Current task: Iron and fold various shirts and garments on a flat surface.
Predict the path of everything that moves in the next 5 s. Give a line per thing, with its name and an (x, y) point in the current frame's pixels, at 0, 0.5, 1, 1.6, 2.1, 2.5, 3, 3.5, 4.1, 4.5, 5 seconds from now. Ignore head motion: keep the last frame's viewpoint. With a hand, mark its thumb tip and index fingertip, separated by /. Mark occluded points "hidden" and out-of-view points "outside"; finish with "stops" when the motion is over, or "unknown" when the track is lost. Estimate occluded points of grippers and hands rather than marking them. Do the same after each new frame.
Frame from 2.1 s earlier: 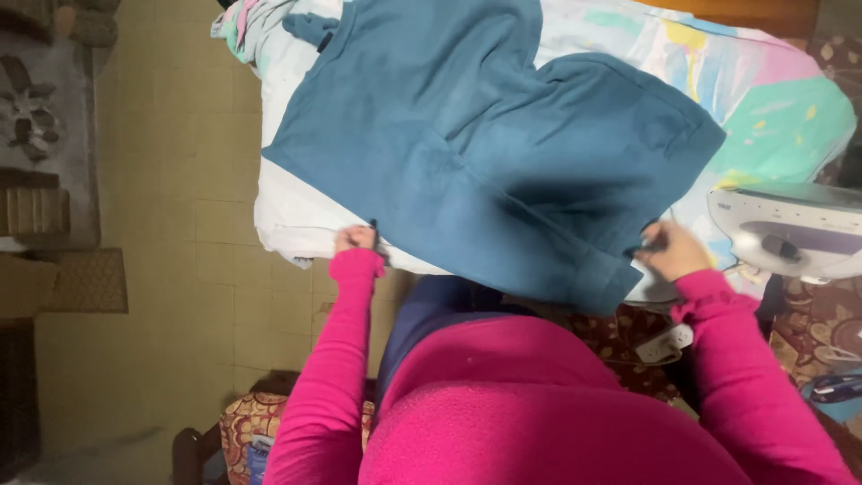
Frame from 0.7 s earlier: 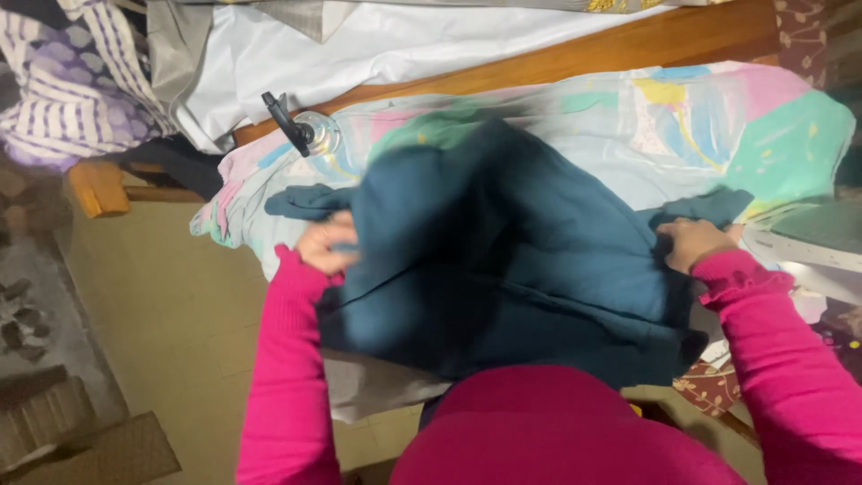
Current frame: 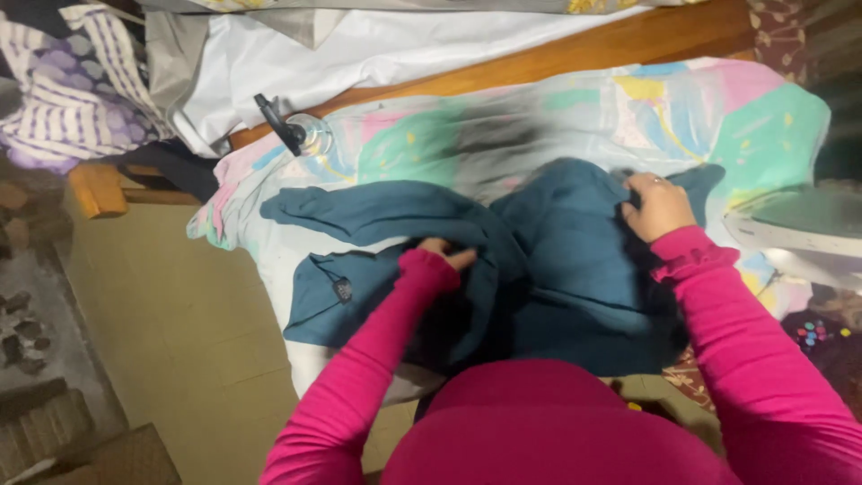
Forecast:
teal sweatshirt: (505, 269) (508, 243) (475, 223) (475, 281) (480, 282) (487, 283) (491, 284) (488, 273) (496, 287) (481, 302) (455, 294)
left hand: (474, 255)/(455, 244) (361, 138)/(334, 90) (339, 27)/outside (269, 251)/(281, 234) (326, 245)/(340, 222) (355, 197)/(338, 192) (362, 202)/(332, 195) (350, 179)/(331, 185) (345, 243)/(352, 211) (463, 329)/(472, 306) (386, 356)/(378, 281)
right hand: (624, 210)/(628, 187) (628, 158)/(632, 150) (651, 174)/(668, 163) (630, 298)/(619, 280) (664, 244)/(673, 215) (651, 252)/(656, 238) (665, 231)/(683, 237) (655, 233)/(671, 211) (622, 244)/(621, 214) (519, 328)/(513, 249) (537, 304)/(512, 270)

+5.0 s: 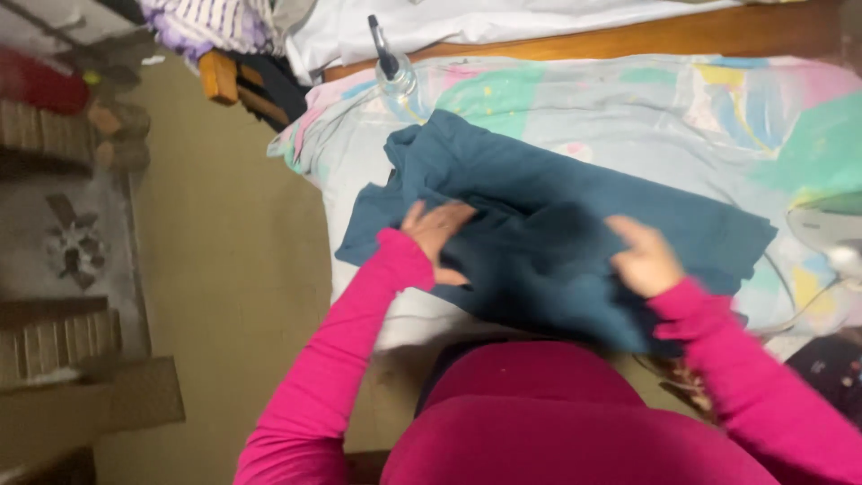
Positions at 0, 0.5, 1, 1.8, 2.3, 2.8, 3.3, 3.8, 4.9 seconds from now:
teal sweatshirt: (539, 236) (547, 239) (533, 209) (546, 232) (518, 230) (546, 226) (565, 224) (553, 217) (494, 217)
left hand: (462, 283)/(470, 209) (438, 160)/(461, 143) (401, 79)/(411, 80) (394, 141)/(375, 133) (472, 161)/(477, 155) (518, 214)/(528, 172) (541, 239)/(552, 206) (547, 260)/(556, 231) (408, 168)/(383, 158)
right hand: (617, 260)/(596, 225) (765, 329)/(755, 310) (744, 286)/(737, 271) (706, 363)/(687, 348) (682, 222)/(709, 225) (770, 247)/(799, 252) (766, 254)/(782, 256) (761, 238)/(788, 208) (424, 126)/(438, 86)

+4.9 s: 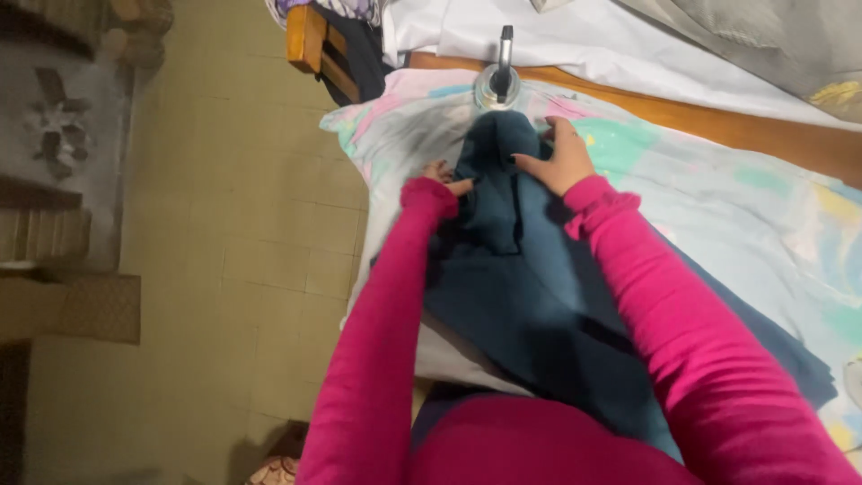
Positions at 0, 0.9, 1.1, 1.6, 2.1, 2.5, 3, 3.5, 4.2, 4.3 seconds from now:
teal sweatshirt: (552, 276) (545, 259) (544, 266) (535, 281) (538, 292) (547, 287) (548, 288) (540, 281) (549, 270) (550, 269)
left hand: (469, 182)/(442, 158) (482, 154)/(468, 140) (486, 161)/(496, 158) (518, 233)/(513, 239) (494, 267)/(487, 269) (484, 159)/(460, 128) (469, 135)/(460, 127) (456, 131)/(451, 113) (457, 158)/(463, 132) (464, 165)/(468, 131)
right hand: (518, 159)/(550, 117) (534, 146)/(522, 142) (511, 135)/(512, 134) (482, 145)/(485, 123) (490, 153)/(487, 129) (523, 187)/(535, 176) (531, 192)/(532, 172) (490, 162)/(498, 137) (532, 132)/(534, 132) (529, 132)/(529, 131)

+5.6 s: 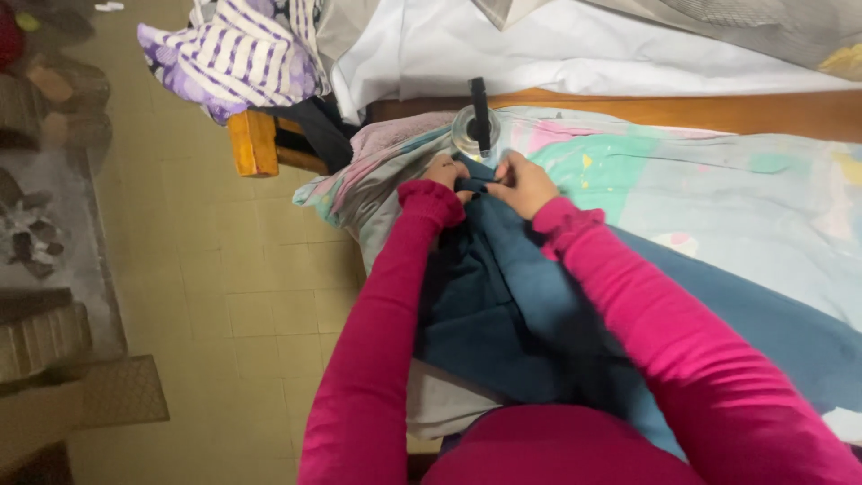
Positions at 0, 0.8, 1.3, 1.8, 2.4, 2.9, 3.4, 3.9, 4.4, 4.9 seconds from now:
teal sweatshirt: (566, 310) (614, 341) (605, 316) stops
white and purple iron: hidden outside outside outside outside outside (675, 290) (644, 293) (726, 320) (813, 352)
left hand: (470, 197)/(463, 179) (485, 182)/(484, 166) (611, 287)/(634, 255) (548, 256)/(539, 216) (614, 392)/(633, 362) (676, 397)/(685, 370) (594, 325)/(592, 293) (540, 295)/(541, 261) (550, 285)/(549, 252) (716, 328)/(740, 293)
right hand: (489, 188)/(503, 177) (690, 284)/(731, 268) (675, 325)/(706, 290) (794, 374)/(838, 345) outside outside (694, 344)/(728, 318) (660, 338)/(695, 312) (757, 359)/(791, 340) outside

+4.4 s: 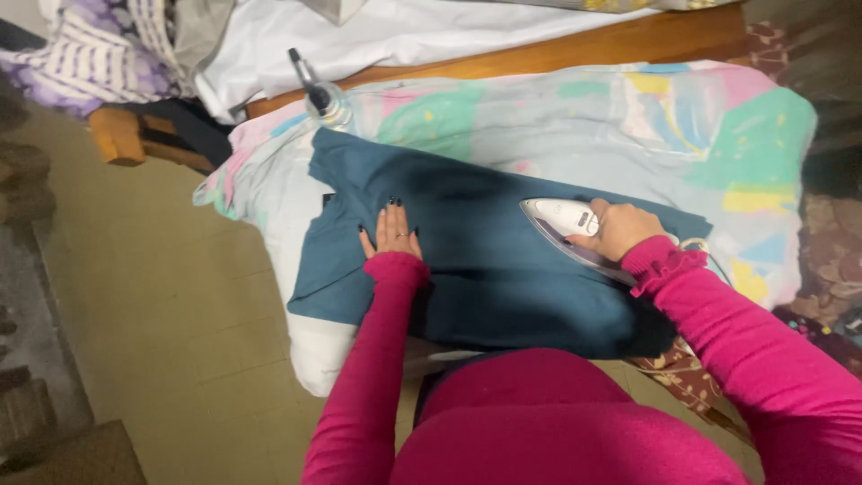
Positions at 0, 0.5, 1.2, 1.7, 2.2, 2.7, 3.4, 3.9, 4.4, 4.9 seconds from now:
teal sweatshirt: (478, 249) (478, 249) (478, 249) (478, 249) (470, 258) (486, 268) (493, 274) (494, 264) stops
white and purple iron: (582, 233) (657, 238) (598, 209) (430, 208) (425, 211) (404, 200) (427, 213) (459, 246) (504, 238) (571, 235)
left hand: (413, 233)/(400, 202) (564, 237)/(570, 200) (488, 231)/(486, 197) (383, 246)/(372, 223) (332, 159)/(329, 164) (340, 163)/(342, 159) (336, 162)/(334, 154) (327, 157)/(316, 147) (425, 196)/(416, 163) (491, 220)/(486, 181)
right hand: (568, 239)/(597, 219) (660, 235)/(696, 225) (601, 220)/(626, 191) (404, 217)/(427, 190) (398, 220)/(421, 195) (373, 205)/(399, 184) (406, 223)/(427, 195) (446, 265)/(456, 233) (486, 253)/(505, 226) (561, 236)/(592, 229)

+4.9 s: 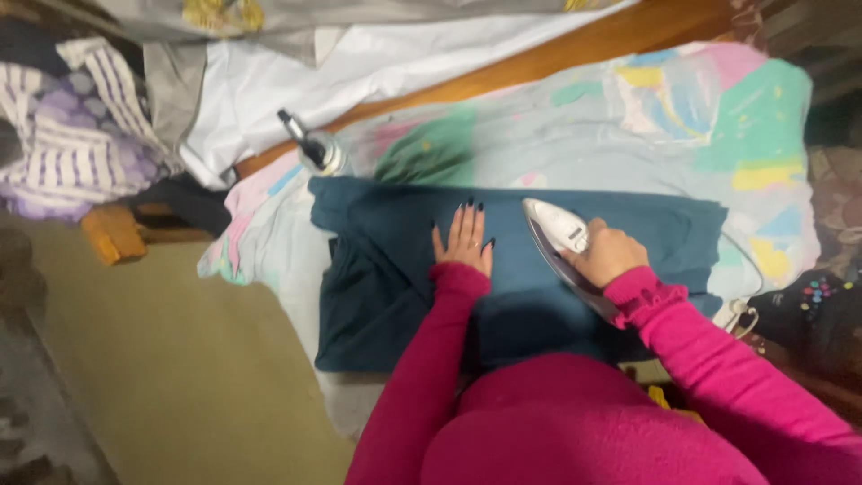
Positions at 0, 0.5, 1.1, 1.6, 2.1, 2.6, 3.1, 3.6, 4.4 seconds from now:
teal sweatshirt: (505, 276) (505, 276) (505, 276) (505, 276) (505, 276) (506, 277) (514, 267) (550, 272) (500, 267)
white and purple iron: (572, 247) (631, 264) (791, 148) (788, 186) (807, 182) stops
left hand: (488, 243)/(477, 206) (494, 246)/(487, 208) (614, 290)/(628, 252) (685, 308)/(683, 258) (648, 330)/(657, 312) (676, 388)/(702, 363) (707, 373)/(745, 345) (757, 389)/(771, 348) (523, 378)/(519, 353)
right hand: (564, 252)/(593, 239) (646, 264)/(680, 260) outside (854, 225)/outside outside (739, 264)/(752, 257) (764, 271)/(752, 271) (815, 267)/(798, 259) (554, 261)/(543, 246)

